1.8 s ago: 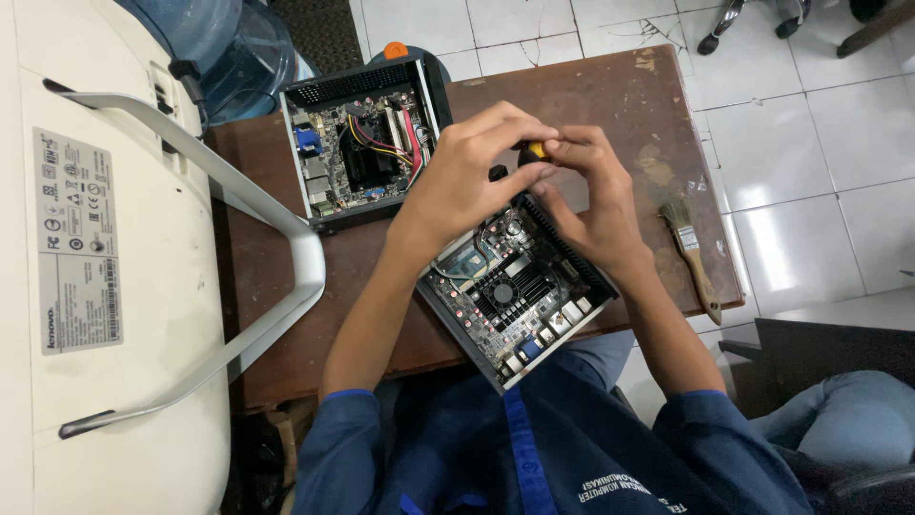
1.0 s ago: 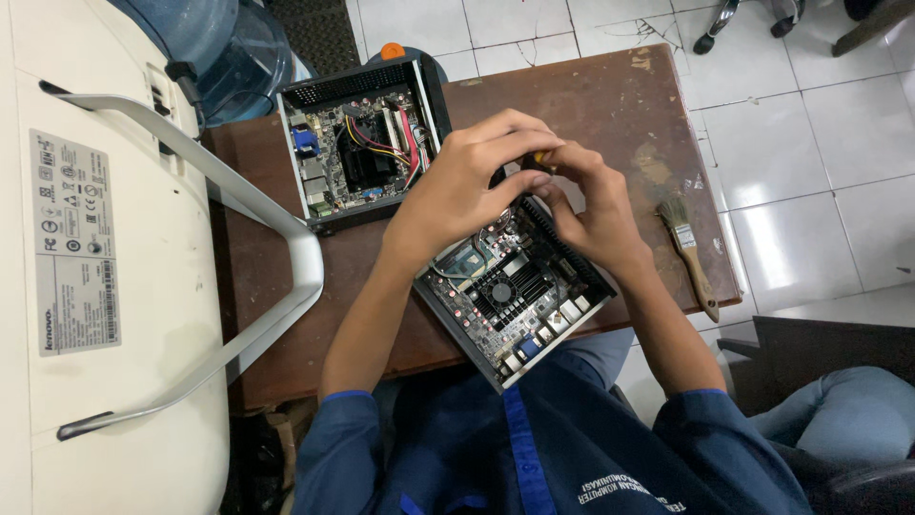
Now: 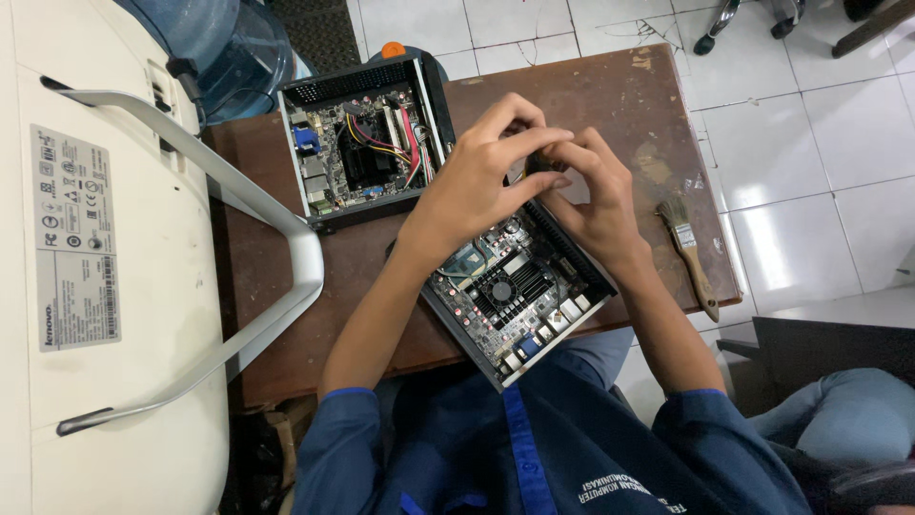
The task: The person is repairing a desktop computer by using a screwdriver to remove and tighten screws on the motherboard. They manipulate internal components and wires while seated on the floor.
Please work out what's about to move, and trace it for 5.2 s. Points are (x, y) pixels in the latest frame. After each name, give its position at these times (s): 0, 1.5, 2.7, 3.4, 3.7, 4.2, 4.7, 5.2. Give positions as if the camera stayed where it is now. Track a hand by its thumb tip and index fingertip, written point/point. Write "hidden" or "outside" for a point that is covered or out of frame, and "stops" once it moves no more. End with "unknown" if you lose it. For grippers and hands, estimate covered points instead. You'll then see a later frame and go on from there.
large yellow and black screwdriver: (542, 163) (540, 164) (556, 182) (558, 181) (553, 186) (547, 190) (546, 178) (549, 182)
left hand: (564, 179)/(569, 139) (522, 280)/(481, 235) (519, 270)/(484, 236) (519, 270)/(484, 231) (518, 271)/(484, 230) (550, 225)/(549, 158) (559, 196)/(546, 133) (551, 196)/(548, 154)
right hand: (541, 175)/(550, 150) (542, 174)/(558, 134) (555, 176)/(571, 156) (549, 185)/(546, 156) (557, 189)/(537, 171) (555, 186)/(540, 164) (551, 173)/(545, 152) (558, 173)/(542, 150)

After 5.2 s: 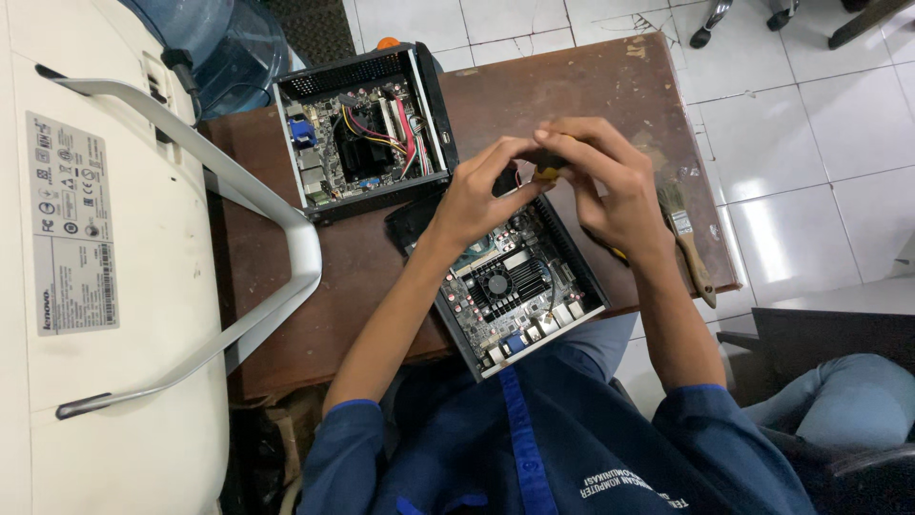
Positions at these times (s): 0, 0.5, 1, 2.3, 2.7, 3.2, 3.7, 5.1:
left hand: (547, 184)/(543, 142) (548, 184)/(538, 145) (551, 189)/(545, 149) (553, 194)/(548, 163) (549, 189)/(547, 165) (547, 188)/(548, 161) stops
right hand: (553, 159)/(536, 136) (551, 159)/(530, 142) (566, 159)/(535, 140) (557, 173)/(549, 152) (563, 166)/(536, 143) (557, 172)/(551, 137) (537, 178)/(546, 146) (532, 182)/(544, 140)

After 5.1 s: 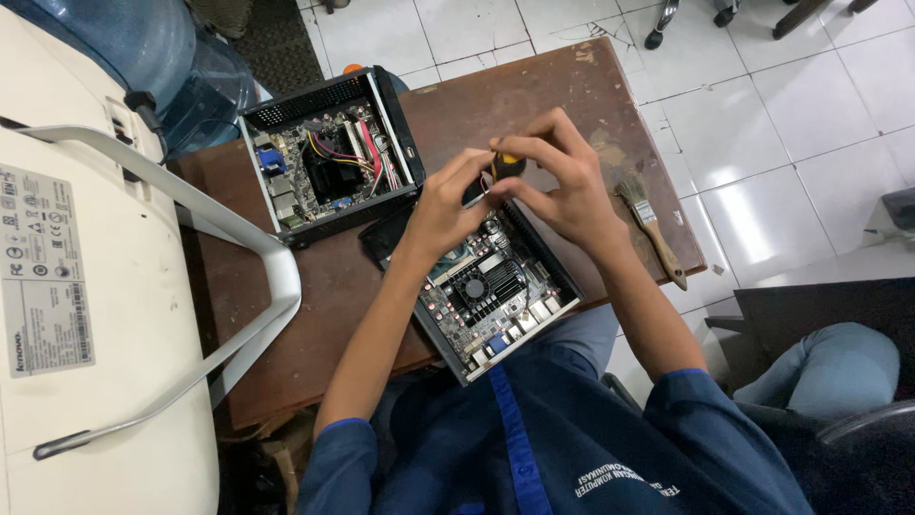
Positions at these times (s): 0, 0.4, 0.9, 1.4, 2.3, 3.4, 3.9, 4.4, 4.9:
left hand: (507, 190)/(506, 159) (495, 189)/(510, 167) (500, 187)/(502, 167) (514, 201)/(504, 170) (516, 197)/(504, 171) (512, 196)/(506, 176) (499, 195)/(506, 180) (514, 199)/(501, 168) (514, 189)/(494, 181)
right hand: (489, 185)/(495, 144) (496, 176)/(494, 151) (505, 165)/(480, 150) (504, 185)/(492, 171) (507, 170)/(496, 163) (512, 167)/(500, 150) (501, 174)/(502, 145) (496, 182)/(488, 164) (490, 171)/(486, 155)

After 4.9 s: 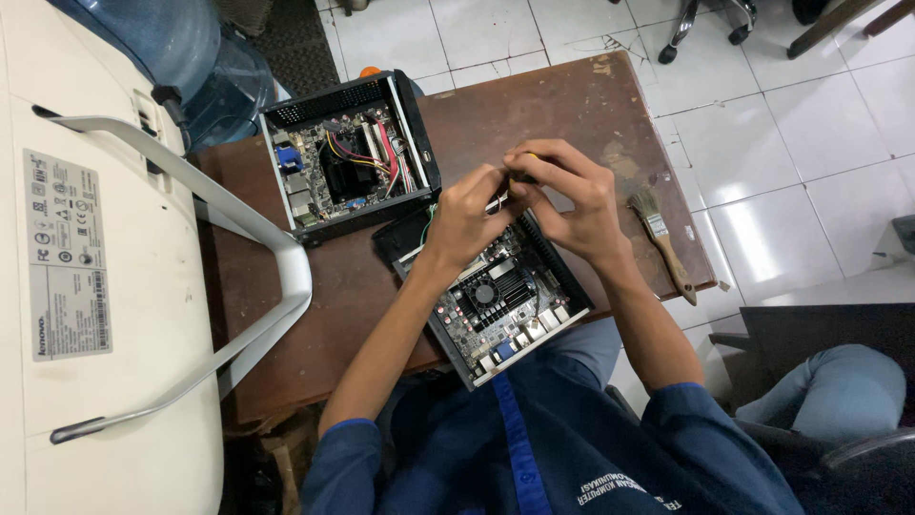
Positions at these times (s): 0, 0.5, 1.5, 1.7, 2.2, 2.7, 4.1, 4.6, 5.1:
large yellow and black screwdriver: (518, 177) (516, 174) (520, 177) (519, 176) (520, 179) (527, 183) (524, 177) (551, 188) (669, 185)
left hand: (531, 197)/(511, 188) (529, 196)/(514, 185) (522, 202)/(518, 185) (527, 199)/(519, 180) (531, 205)/(521, 176) (519, 208)/(524, 187) (502, 207)/(525, 176) (498, 186)/(517, 169) (497, 210)/(501, 189)
right hand: (511, 178)/(507, 162) (511, 174)/(506, 154) (511, 179)/(512, 157) (518, 177)/(512, 156) (515, 184)/(513, 160) (511, 191)/(522, 164) (513, 185)/(522, 160) (543, 195)/(566, 156) (703, 185)/(767, 179)

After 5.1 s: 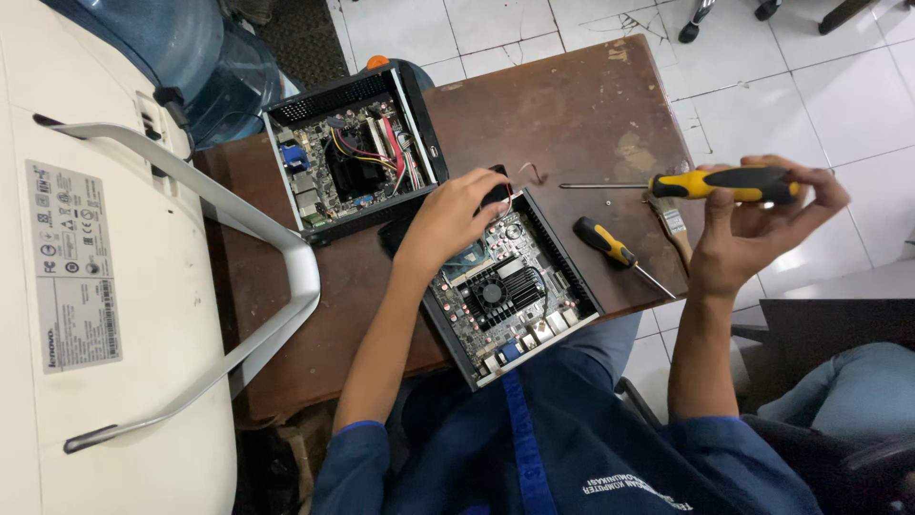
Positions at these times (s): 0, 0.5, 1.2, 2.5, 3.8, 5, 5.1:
large yellow and black screwdriver: (686, 185) (627, 226) (610, 226) (608, 231) (718, 260) stops
left hand: (505, 206)/(509, 184) (499, 219)/(508, 182) (494, 223)/(501, 199) (497, 219)/(504, 194) (604, 202)/(600, 197) (597, 217)/(601, 206) (600, 210)/(599, 205)
right hand: (724, 185)/(793, 179) (647, 223)/(689, 216) (621, 241)/(633, 225) (626, 252)/(635, 235) (688, 264)/(699, 261) stops

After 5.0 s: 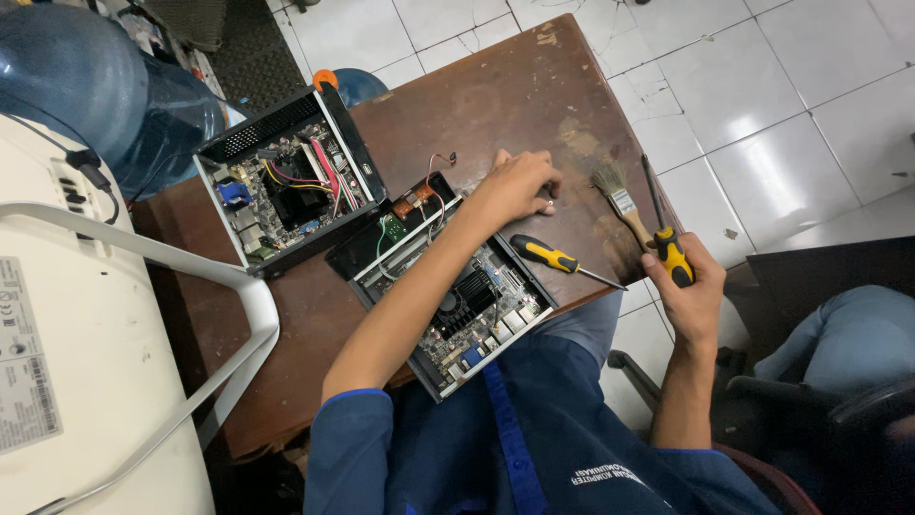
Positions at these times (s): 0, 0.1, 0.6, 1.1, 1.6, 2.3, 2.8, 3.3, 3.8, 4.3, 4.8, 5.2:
large yellow and black screwdriver: (668, 246) (667, 246) (666, 245) (664, 246) (660, 246) (688, 261) (658, 271) (590, 273) (558, 279) (519, 291) stops
tiny metal screw: hidden hidden hidden hidden hidden hidden hidden (383, 255) (383, 273) (387, 289) stops
left hand: (551, 210)/(553, 198) (553, 203)/(551, 198) (549, 190)/(547, 188) (542, 185)/(535, 184) (542, 175)/(539, 171) (562, 177)/(581, 182) (496, 208)/(508, 203) (381, 259)/(385, 252) (379, 276)/(378, 269) (385, 288)/(379, 280) stops
right hand: (640, 252)/(653, 252) (639, 250)/(650, 249) (641, 253)/(655, 254) (638, 254)/(652, 256) (639, 262)/(669, 236) (674, 273)/(700, 258) (661, 293)/(666, 257) (610, 295)/(633, 272) (589, 299)/(629, 260) (550, 316)/(591, 275) (560, 306)/(604, 267) (557, 312)/(603, 269)

